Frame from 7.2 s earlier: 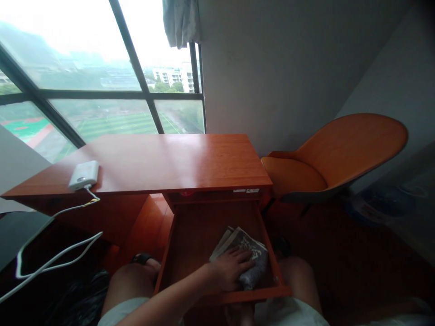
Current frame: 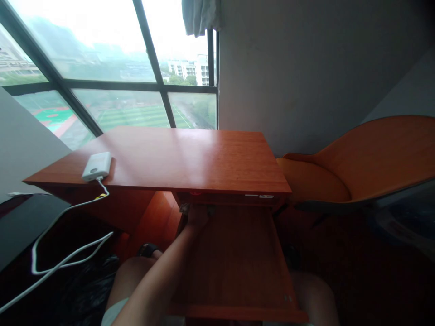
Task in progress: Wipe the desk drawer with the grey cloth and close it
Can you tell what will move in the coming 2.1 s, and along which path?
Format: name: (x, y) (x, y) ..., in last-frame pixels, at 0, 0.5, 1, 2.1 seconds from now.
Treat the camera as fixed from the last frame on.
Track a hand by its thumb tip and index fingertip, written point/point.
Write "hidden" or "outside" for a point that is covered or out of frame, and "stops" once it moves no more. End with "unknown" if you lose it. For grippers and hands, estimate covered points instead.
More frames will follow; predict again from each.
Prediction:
grey cloth: (197, 211) (195, 228) (197, 214) (195, 221)
left hand: (205, 209)/(206, 197) (198, 247)/(200, 225) (203, 220)/(204, 204) (197, 236)/(200, 220)

